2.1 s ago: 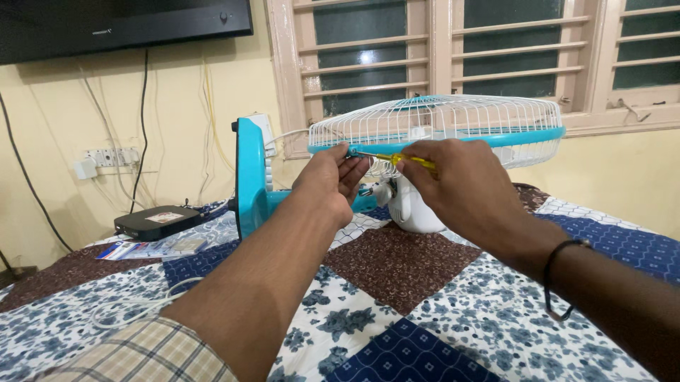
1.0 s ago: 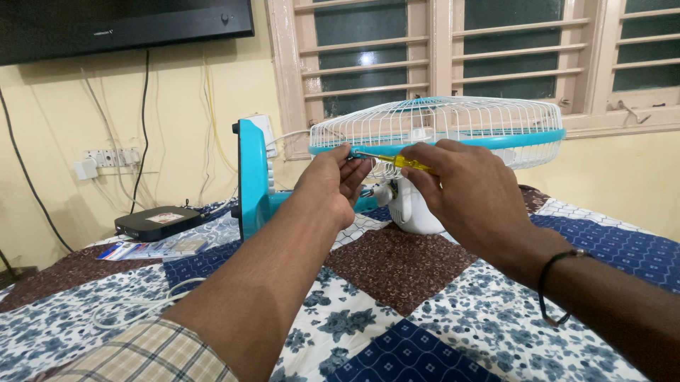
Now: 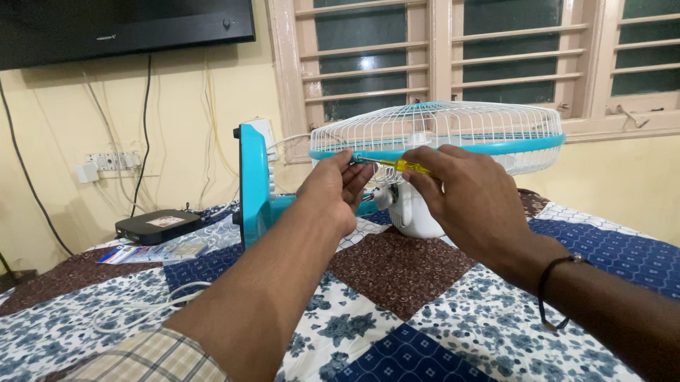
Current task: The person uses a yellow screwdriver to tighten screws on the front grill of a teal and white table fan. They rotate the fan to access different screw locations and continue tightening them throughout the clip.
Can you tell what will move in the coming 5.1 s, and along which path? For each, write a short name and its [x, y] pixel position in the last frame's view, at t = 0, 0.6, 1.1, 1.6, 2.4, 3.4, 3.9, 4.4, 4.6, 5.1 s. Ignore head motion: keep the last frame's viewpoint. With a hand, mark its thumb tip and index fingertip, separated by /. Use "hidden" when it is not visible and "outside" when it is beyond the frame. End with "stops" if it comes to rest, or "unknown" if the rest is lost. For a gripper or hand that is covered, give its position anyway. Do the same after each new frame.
yellow screwdriver: [401, 164] [393, 168] [382, 186] [394, 189] [406, 183] [401, 178] [392, 185] [398, 189] [417, 187] [402, 153]
right hand: [410, 177]/[410, 164] [399, 171]/[405, 174] [400, 181]/[381, 193] [405, 182]/[385, 209] [410, 194]/[407, 172] [412, 185]/[406, 175] [410, 179]/[388, 203] [418, 192]/[392, 198] [434, 182]/[409, 204] [410, 166]/[415, 150]

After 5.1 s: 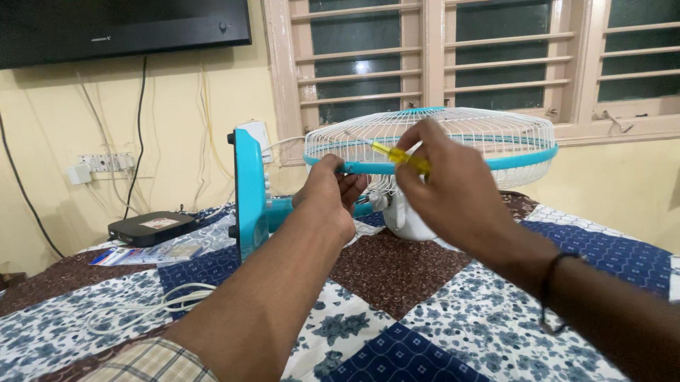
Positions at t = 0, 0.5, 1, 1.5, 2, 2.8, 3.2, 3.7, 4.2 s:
yellow screwdriver: [395, 155] [386, 172] [379, 161] [385, 162] [420, 174] [402, 183] [402, 180] [383, 172] [371, 177]
right hand: [403, 168]/[407, 152] [381, 183]/[395, 160] [371, 170]/[394, 168] [374, 172]/[398, 169] [401, 177]/[427, 170] [401, 183]/[406, 180] [400, 181]/[403, 179] [383, 171]/[387, 177] [376, 169]/[375, 182]

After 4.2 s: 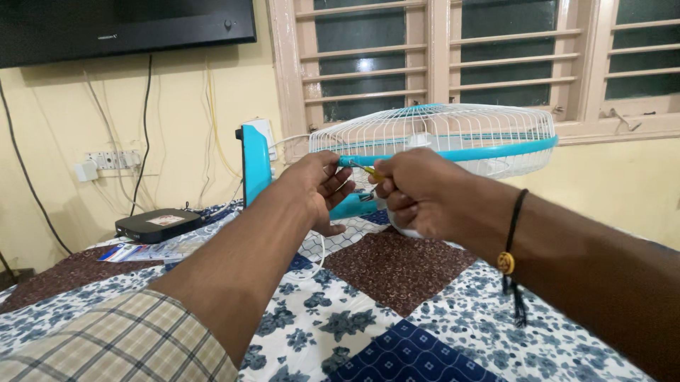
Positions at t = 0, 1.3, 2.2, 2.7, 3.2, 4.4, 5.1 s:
yellow screwdriver: [376, 174] [390, 171] [399, 183] [395, 172] [385, 168] [407, 190] [401, 195]
left hand: [336, 156]/[343, 164] [346, 161]/[347, 173] [349, 159]/[353, 171] [344, 163]/[336, 177] [339, 158]/[335, 172] [351, 167]/[355, 178] [350, 167]/[357, 176]
right hand: [381, 166]/[380, 179] [392, 170]/[405, 183] [397, 181]/[394, 193] [396, 181]/[400, 178] [388, 173]/[389, 174] [416, 177]/[399, 206] [410, 187]/[394, 203]

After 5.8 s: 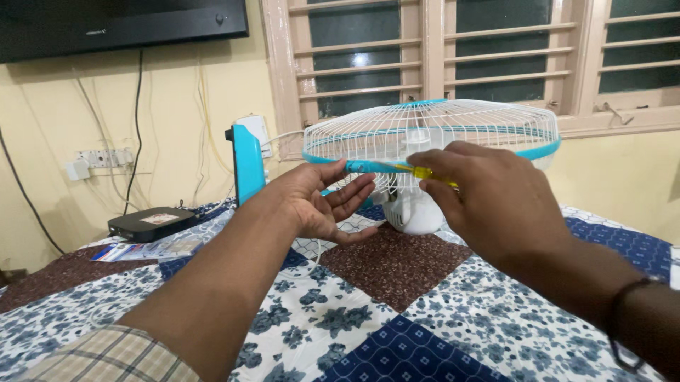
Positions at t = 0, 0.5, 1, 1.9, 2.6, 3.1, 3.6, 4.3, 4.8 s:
yellow screwdriver: [419, 172] [412, 181] [411, 184] [394, 183] [419, 200] [412, 183] [410, 181] [406, 188] [393, 181]
right hand: [425, 185]/[419, 164] [414, 193]/[406, 176] [411, 196]/[404, 178] [404, 180]/[394, 200] [426, 192]/[418, 207] [407, 195]/[403, 177] [407, 192]/[403, 176] [403, 198]/[397, 178] [394, 177]/[394, 186]

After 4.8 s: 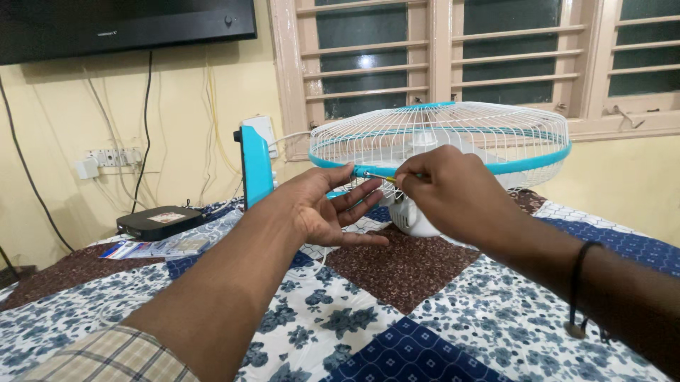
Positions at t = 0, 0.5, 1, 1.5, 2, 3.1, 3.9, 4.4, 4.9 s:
yellow screwdriver: [396, 181] [401, 193] [408, 195] [397, 188] [398, 192] [401, 197] [410, 188] [407, 187] [397, 184]
right hand: [397, 177]/[398, 187] [409, 184]/[388, 194] [403, 202]/[413, 207] [396, 186]/[406, 210] [395, 192]/[396, 207] [405, 191]/[385, 203] [407, 195]/[409, 182] [414, 192]/[409, 185] [401, 177]/[403, 200]

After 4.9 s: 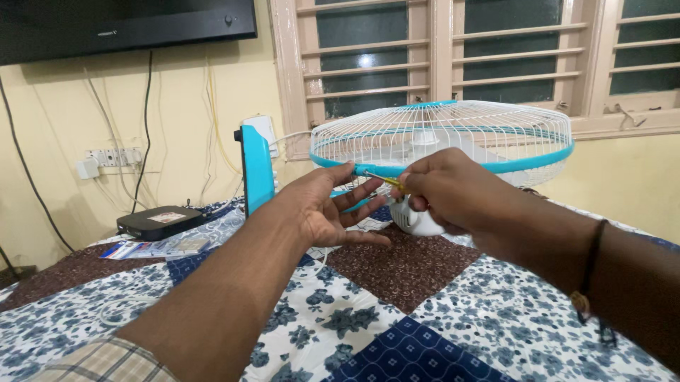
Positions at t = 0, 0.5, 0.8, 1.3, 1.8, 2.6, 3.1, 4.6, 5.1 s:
yellow screwdriver: [398, 184] [399, 192] [430, 199] [414, 181] [411, 178] [395, 174] [384, 173] [422, 173] [406, 174]
right hand: [402, 177]/[405, 200] [411, 188]/[387, 197] [436, 185]/[418, 208] [409, 192]/[405, 174] [406, 191]/[403, 174] [397, 173]/[396, 174] [390, 176]/[391, 178] [428, 187]/[419, 164] [414, 185]/[398, 170]

